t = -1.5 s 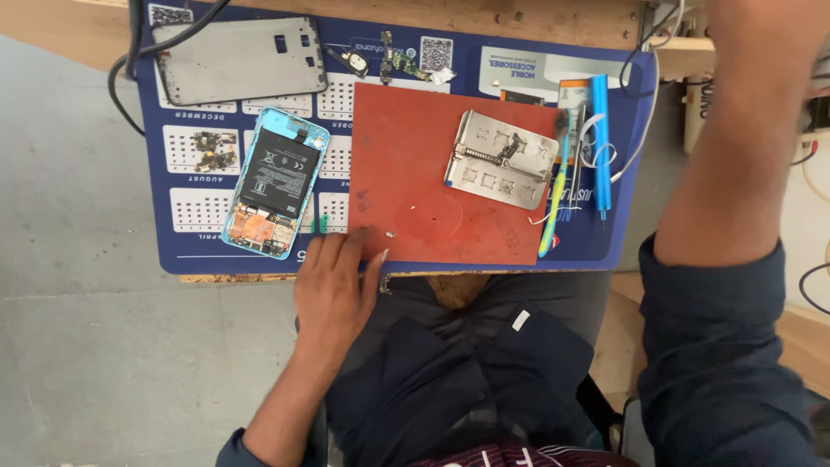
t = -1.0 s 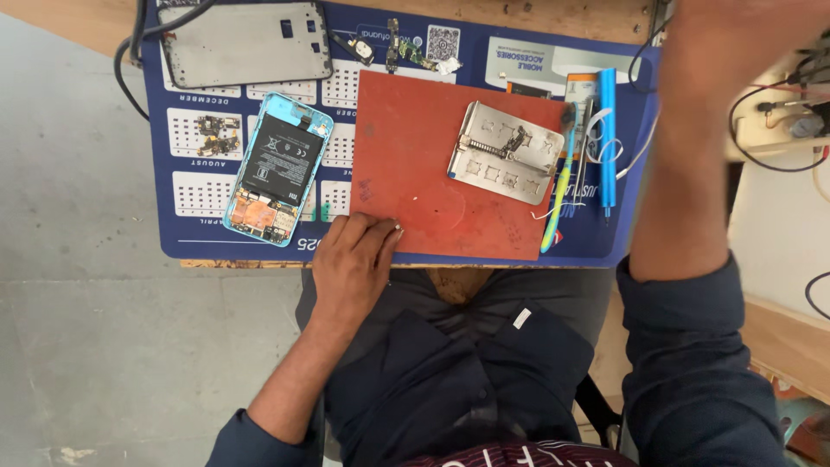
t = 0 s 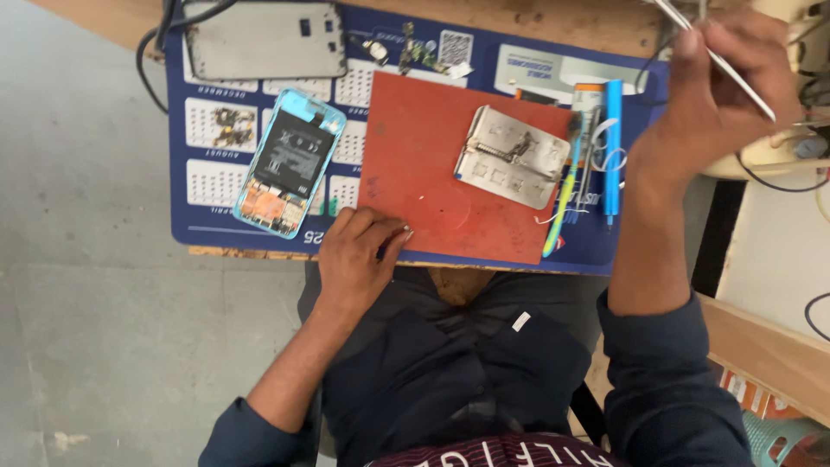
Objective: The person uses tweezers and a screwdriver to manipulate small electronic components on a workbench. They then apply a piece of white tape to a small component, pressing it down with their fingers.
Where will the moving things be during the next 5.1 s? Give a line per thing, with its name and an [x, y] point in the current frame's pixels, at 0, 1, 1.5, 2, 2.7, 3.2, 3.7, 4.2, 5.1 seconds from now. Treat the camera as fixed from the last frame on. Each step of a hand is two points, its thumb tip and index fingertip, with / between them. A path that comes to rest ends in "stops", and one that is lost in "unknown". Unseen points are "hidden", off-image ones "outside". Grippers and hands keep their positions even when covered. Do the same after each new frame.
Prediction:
metal tweezers: [717, 58] [437, 261] [434, 257] [439, 255] [441, 252] [452, 251] [465, 244] [498, 234] [646, 90]
left hand: [404, 232]/[399, 223] [380, 295]/[373, 234] [384, 291]/[376, 229] [391, 290]/[383, 226] [396, 288]/[386, 224] [403, 284]/[395, 221] [415, 278]/[407, 215] [432, 267]/[427, 202] [439, 254]/[432, 187]
right hand: [686, 29]/[706, 40] [432, 258]/[435, 252] [428, 254]/[433, 249] [432, 250]/[437, 247] [434, 251]/[439, 245] [446, 250]/[449, 243] [457, 243]/[463, 237] [491, 231]/[495, 224] [651, 105]/[655, 87]

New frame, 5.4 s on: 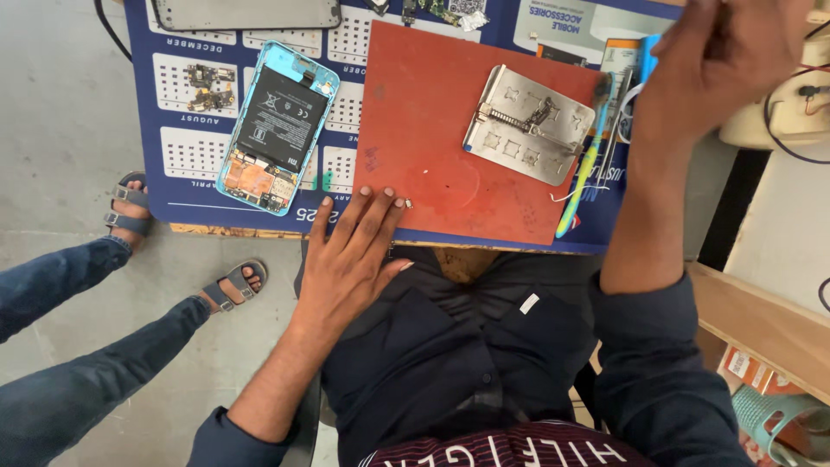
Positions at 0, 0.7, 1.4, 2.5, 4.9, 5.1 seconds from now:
metal tweezers: hidden hidden [564, 230] [563, 224] [362, 220] [356, 215]
tiny silver electronic component: [409, 204] [409, 204] [409, 204] [409, 204] [421, 183] [416, 181]
left hand: [407, 266]/[397, 201] [416, 262]/[405, 199] [422, 259]/[410, 197] [426, 257]/[414, 196] [384, 205]/[379, 191] [378, 201]/[374, 190]
right hand: outside outside [575, 238]/[568, 225] [575, 239]/[566, 224] [786, 111]/[795, 111] [556, 221]/[570, 210]

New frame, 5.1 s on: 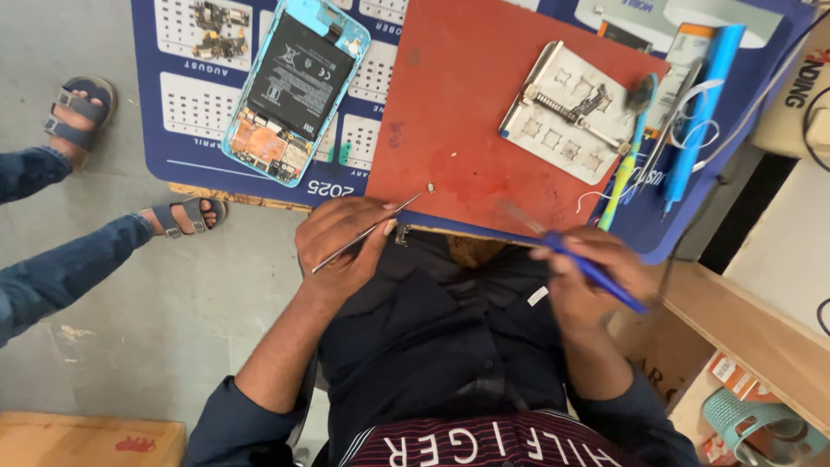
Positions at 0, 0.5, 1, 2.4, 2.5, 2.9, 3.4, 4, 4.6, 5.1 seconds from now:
metal tweezers: [368, 231] [399, 233] [405, 228] [416, 239] [416, 239] [423, 242] [432, 242] [431, 244] [437, 240] [435, 238]
blue-handled soldering iron: [577, 259] [551, 240] [636, 252] [570, 255] [568, 254] [573, 252] [581, 251] [578, 252] [587, 249] [586, 248]
tiny silver electronic component: [431, 187] [449, 188] [466, 185] [478, 195] [479, 194] [484, 197] [492, 198] [490, 200] [497, 196] [495, 194]
left hand: [393, 217]/[390, 207] [424, 221]/[421, 210] [429, 210]/[427, 202] [443, 220]/[441, 212] [444, 220]/[442, 212] [451, 223]/[449, 214] [459, 223]/[458, 215] [458, 225]/[457, 216] [464, 221]/[465, 212] [463, 219]/[462, 210]
right hand: [573, 255]/[588, 245] [536, 232]/[548, 227] [649, 242]/[643, 235] [548, 238]/[571, 238] [546, 237]/[569, 236] [549, 235]/[566, 233] [558, 235]/[572, 232] [555, 234]/[568, 234] [564, 232]/[577, 232] [564, 231]/[577, 231]

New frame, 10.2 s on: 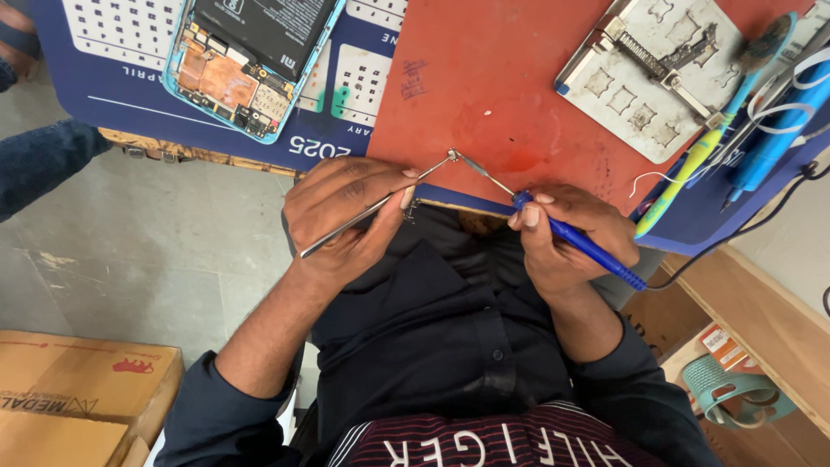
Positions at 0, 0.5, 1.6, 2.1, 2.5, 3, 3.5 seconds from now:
blue-handled soldering iron: [552, 224] [552, 224] [553, 228] [563, 225] [562, 222] [559, 223] [741, 235]
right hand: [529, 203]/[546, 200] [530, 202]/[545, 201] [533, 204]/[550, 206] [543, 203]/[559, 204] [546, 203]/[562, 202] [542, 202]/[556, 202] [726, 213]/[732, 199]

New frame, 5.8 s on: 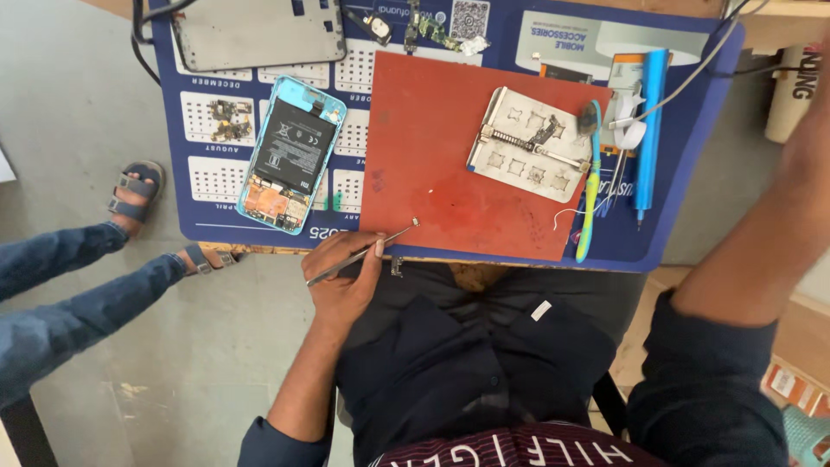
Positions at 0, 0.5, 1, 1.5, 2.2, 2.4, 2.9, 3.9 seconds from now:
metal tweezers: [361, 254] [317, 279] [319, 295] [366, 295] [396, 274] stops
tiny silver electronic component: [415, 222] [409, 223] [411, 231] [432, 229] [457, 227] [457, 227] [457, 227] hidden
metal circuit board holder with spring clamp: [529, 144] [529, 144] [529, 144] [529, 144] [543, 149] [547, 150] [476, 187] [470, 197]
left hand: [377, 240]/[377, 236] [334, 261]/[335, 255] [342, 303]/[329, 316] [371, 293]/[374, 293] [419, 275]/[418, 278] [421, 274]/[420, 278] stops

